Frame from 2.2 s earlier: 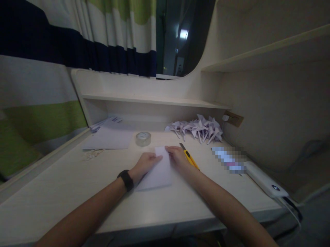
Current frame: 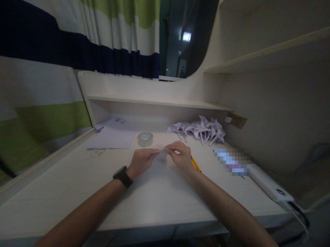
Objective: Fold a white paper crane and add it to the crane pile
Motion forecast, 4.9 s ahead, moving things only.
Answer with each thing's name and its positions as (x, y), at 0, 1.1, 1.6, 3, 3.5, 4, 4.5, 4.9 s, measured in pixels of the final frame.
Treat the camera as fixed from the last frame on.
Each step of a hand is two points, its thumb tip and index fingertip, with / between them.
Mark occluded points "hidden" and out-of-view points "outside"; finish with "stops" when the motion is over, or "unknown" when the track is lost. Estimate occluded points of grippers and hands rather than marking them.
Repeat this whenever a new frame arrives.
folded white paper sheet: (159, 153) (160, 166) (158, 164) (159, 158) (158, 158) (154, 167) (158, 185) (159, 187)
left hand: (159, 153)/(161, 152) (164, 152)/(163, 156) (161, 150)/(159, 155) (162, 155)/(160, 154) (161, 153)/(159, 156) (157, 149)/(158, 154) (153, 158)/(148, 163) (154, 163)/(150, 167)

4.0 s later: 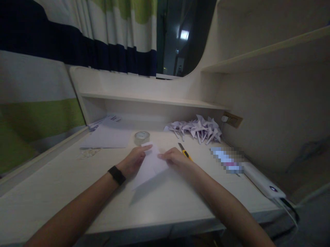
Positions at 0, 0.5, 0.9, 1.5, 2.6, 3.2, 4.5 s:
folded white paper sheet: (151, 167) (155, 184) (156, 186) (153, 189) (153, 197) (146, 194) (147, 177)
left hand: (154, 148)/(154, 153) (149, 158)/(145, 162) (150, 162)/(146, 167) (149, 165)/(146, 168) (150, 175)/(148, 176) (144, 172)/(142, 174) (144, 160)/(139, 164)

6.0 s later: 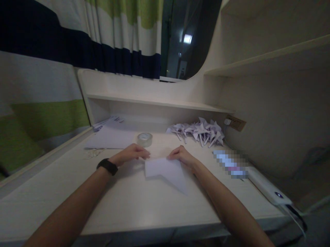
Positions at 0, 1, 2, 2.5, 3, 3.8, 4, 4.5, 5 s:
folded white paper sheet: (168, 170) (158, 179) (170, 172) (161, 167) (157, 159) (164, 166) (166, 168) (165, 169) (164, 169)
yellow utility knife: (192, 163) (192, 163) (192, 163) (192, 163) (196, 163) (193, 155) (189, 154) (183, 154) (184, 160)
left hand: (149, 156)/(148, 160) (151, 168)/(150, 171) (144, 159)/(145, 163) (157, 163)/(154, 165) (159, 159)/(158, 163) unknown
right hand: (168, 159)/(169, 160) (175, 164)/(173, 166) (171, 160)/(172, 163) (174, 146)/(175, 151) (184, 157)/(190, 154) (184, 155)/(184, 151) (182, 154)/(183, 151) (182, 157)/(182, 154) (183, 164)/(181, 161)

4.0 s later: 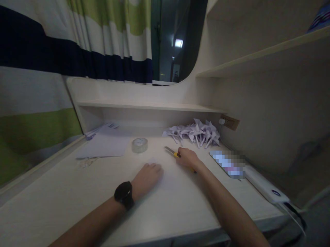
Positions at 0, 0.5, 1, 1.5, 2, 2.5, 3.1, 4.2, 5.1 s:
folded white paper sheet: (162, 174) (161, 175) (159, 175) (157, 172) (157, 173) (156, 175) (155, 174) (156, 175) (157, 177)
yellow utility knife: (180, 158) (179, 158) (179, 165) (176, 169) hidden hidden (174, 175) stops
left hand: (160, 174)/(162, 174) (165, 185)/(161, 175) (159, 168)/(158, 171) (155, 165)/(153, 170) (155, 166)/(152, 171) (159, 172)/(164, 165) (161, 179)/(168, 171) (157, 179)/(164, 171) (154, 176)/(162, 168)
right hand: (179, 158)/(179, 155) (179, 161)/(179, 157) (180, 168)/(178, 165) (178, 172)/(173, 171) unknown

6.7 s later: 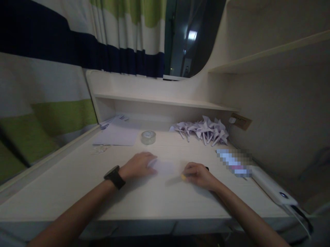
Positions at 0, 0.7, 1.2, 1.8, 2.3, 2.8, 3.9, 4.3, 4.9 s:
folded white paper sheet: (162, 166) (161, 169) (155, 167) (156, 166) (156, 161) (153, 166) (159, 170) (161, 171) (163, 172)
yellow utility knife: (187, 176) (188, 176) (188, 176) (188, 176) (188, 176) (193, 172) (198, 165) (186, 168) (182, 172)
left hand: (158, 171)/(158, 158) (156, 173)/(155, 166) (156, 164)/(152, 165) (157, 163)/(159, 162) (160, 158)/(159, 152) (155, 169)/(155, 172) (165, 156)/(168, 149) (167, 155)/(169, 153) (166, 156)/(167, 150)
right hand: (184, 179)/(182, 178) (185, 179)/(183, 177) (185, 179)/(183, 177) (185, 178)/(183, 178) (185, 179)/(184, 178) (189, 174)/(187, 173) (197, 169)/(193, 165) (184, 171)/(180, 169) (180, 176)/(176, 172)

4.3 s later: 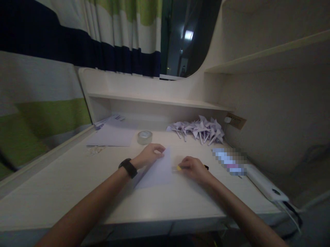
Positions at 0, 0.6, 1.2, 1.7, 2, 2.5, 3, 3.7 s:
folded white paper sheet: (158, 172) (160, 173) (160, 177) (160, 176) (160, 176) (159, 178) stops
yellow utility knife: (183, 167) (179, 172) (180, 176) (179, 174) (178, 175) (177, 179) stops
left hand: (164, 155)/(165, 153) (163, 156)/(164, 150) (166, 175)/(171, 166) (166, 174)/(170, 166) (166, 172)/(172, 165) (164, 175)/(170, 167) stops
right hand: (181, 171)/(177, 169) (177, 176)/(173, 172) (179, 178)/(175, 177) (177, 176)/(173, 176) (177, 177)/(173, 176) (177, 181)/(173, 181) stops

